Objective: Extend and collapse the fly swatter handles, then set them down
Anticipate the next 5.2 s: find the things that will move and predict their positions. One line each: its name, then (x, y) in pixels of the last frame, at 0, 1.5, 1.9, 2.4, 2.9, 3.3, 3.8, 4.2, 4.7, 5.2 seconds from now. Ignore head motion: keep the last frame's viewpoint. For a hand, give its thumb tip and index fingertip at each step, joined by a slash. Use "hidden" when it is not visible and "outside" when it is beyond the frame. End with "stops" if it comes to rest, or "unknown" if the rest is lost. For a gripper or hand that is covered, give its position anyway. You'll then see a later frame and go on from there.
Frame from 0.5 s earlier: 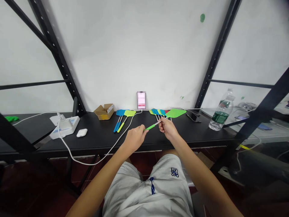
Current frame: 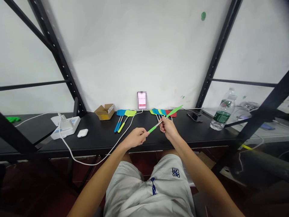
green fly swatter: (172, 113) (164, 117) (161, 118) (156, 120) (160, 117) (157, 122) (152, 124) (153, 119) stops
green handle grip: (152, 130) (129, 130) stops
left hand: (150, 133)/(147, 138) (151, 131)/(148, 138) (152, 133)/(148, 140) (150, 131)/(148, 137) (148, 130)/(146, 137) (144, 129)/(144, 134) (144, 131)/(143, 136) (145, 130)/(145, 134) stops
right hand: (162, 115)/(161, 121) (154, 125)/(152, 129) (157, 119)/(157, 123) (153, 122)/(152, 126) (159, 118)/(159, 120) (154, 125)/(159, 126) (153, 127)/(156, 128) (153, 124)/(154, 125) (152, 124)/(154, 127) (151, 125)/(154, 131)

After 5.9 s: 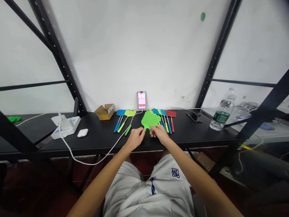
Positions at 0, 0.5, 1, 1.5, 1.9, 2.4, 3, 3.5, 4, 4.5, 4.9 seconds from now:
green fly swatter: (150, 120) (160, 119) (176, 114) (178, 113) (176, 111) (171, 114) (176, 114) (176, 112) (170, 108) (160, 114) (164, 117)
green handle grip: (128, 130) (131, 126) (135, 129) (140, 127) (141, 128) (143, 128) (145, 128) (151, 128) (164, 134) (139, 147) (132, 149)
left hand: (146, 130)/(143, 137) (133, 127)/(132, 127) (135, 130)/(135, 131) (138, 129)/(139, 129) (138, 129)/(140, 129) (142, 131)/(143, 130) (143, 131)/(145, 129) (145, 133)/(145, 129) (145, 132)/(145, 132) (151, 134)/(149, 140) (149, 133)/(146, 140)
right hand: (149, 126)/(150, 132) (156, 120)/(155, 124) (172, 112)/(171, 117) (174, 111)/(172, 116) (172, 110)/(171, 117) (160, 117)/(158, 120) (158, 118)/(156, 122) (162, 116)/(161, 121) (165, 116)/(165, 122) (155, 119)/(152, 124) (157, 118)/(156, 124)

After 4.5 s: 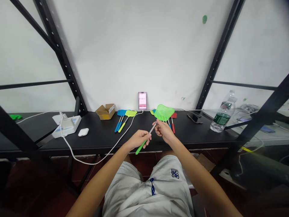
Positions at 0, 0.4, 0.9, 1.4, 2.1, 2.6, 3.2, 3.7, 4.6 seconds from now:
green fly swatter: (162, 115) (165, 118) (187, 115) (175, 116) (174, 117) (175, 117) (171, 116) (168, 117) (175, 115)
green handle grip: (141, 147) (133, 149) hidden hidden (128, 146) hidden hidden hidden hidden
left hand: (153, 135)/(151, 140) (151, 134)/(148, 140) (147, 134)/(143, 140) (148, 134)/(145, 140) (148, 134)/(144, 139) (148, 134)/(144, 139) (150, 134)/(147, 139) (149, 133)/(147, 139) (146, 134)/(142, 140)
right hand: (156, 120)/(154, 125) (159, 119)/(157, 124) (181, 113)/(177, 117) (169, 115)/(163, 118) (170, 114)/(163, 118) (170, 114)/(164, 119) (165, 117)/(159, 121) (162, 119)/(160, 124) (167, 116)/(168, 120)

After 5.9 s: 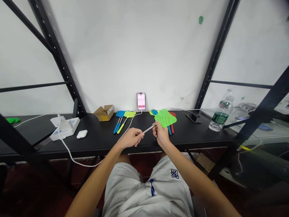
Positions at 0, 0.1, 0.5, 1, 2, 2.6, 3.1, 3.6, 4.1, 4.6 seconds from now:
green fly swatter: (163, 119) (163, 119) (163, 115) (167, 116) (174, 118) stops
green handle grip: hidden hidden (131, 149) (152, 140) (175, 129) stops
yellow fly swatter: (129, 115) (129, 115) (129, 115) (129, 115) (129, 115) (128, 114) (136, 111) (175, 116) (180, 114) (173, 112)
yellow handle grip: (121, 128) (121, 128) (121, 128) (121, 128) (121, 128) (118, 123) (111, 117) (147, 127) (146, 128) (134, 129)
left hand: (145, 134)/(142, 139) (145, 134)/(143, 139) (149, 133)/(147, 139) (134, 126)/(133, 126) (120, 129)/(119, 129) (114, 125)/(113, 126) (105, 118)/(107, 118) (143, 130)/(144, 130) (143, 131)/(141, 137) (133, 131)/(131, 131)
right hand: (157, 120)/(156, 124) (156, 121)/(154, 125) (149, 124)/(148, 129) unknown

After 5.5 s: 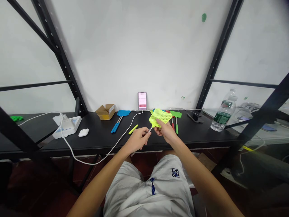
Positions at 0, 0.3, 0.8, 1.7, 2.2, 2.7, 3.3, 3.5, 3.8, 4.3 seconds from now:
yellow fly swatter: (159, 118) (156, 119) (171, 113) (155, 120) (155, 121) (154, 122) (162, 120) stops
left hand: (152, 133)/(149, 138) (149, 131)/(148, 137) (145, 128)/(145, 133) (146, 132)/(146, 135) (147, 132)/(146, 136) (150, 131)/(148, 136) (150, 134)/(150, 136) stops
right hand: (156, 119)/(156, 123) (152, 122)/(152, 126) (165, 114)/(165, 116) (151, 125)/(152, 127) (151, 126)/(152, 129) (150, 127)/(152, 132) (157, 121)/(157, 125) (156, 122)/(156, 126) (155, 122)/(154, 126) (153, 123)/(152, 127)

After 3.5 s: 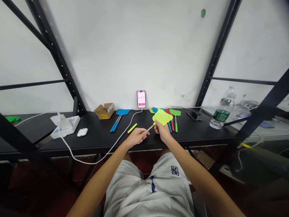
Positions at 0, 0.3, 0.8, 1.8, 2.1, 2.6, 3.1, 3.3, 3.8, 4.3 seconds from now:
yellow fly swatter: (161, 118) (161, 118) (162, 117) (177, 117) (177, 117) (171, 116) (160, 117) (161, 116) (165, 116) (172, 113)
yellow handle grip: (132, 128) (132, 128) (132, 128) (139, 126) (140, 126) (143, 130) (133, 149) (132, 149) hidden hidden
left hand: (150, 132)/(150, 135) (150, 132)/(149, 135) (150, 132)/(149, 135) (135, 128)/(138, 127) (136, 128)/(139, 128) (145, 131)/(145, 131) (150, 132)/(148, 137) (150, 132)/(147, 138) (147, 133)/(143, 138) (147, 133)/(143, 138)
right hand: (155, 120)/(155, 124) (154, 121)/(153, 125) (152, 121)/(151, 125) (166, 116)/(163, 121) (166, 115)/(163, 121) (159, 117)/(157, 122) (155, 120)/(154, 125) (155, 120)/(156, 126) (159, 118)/(164, 123) (165, 113)/(165, 121)

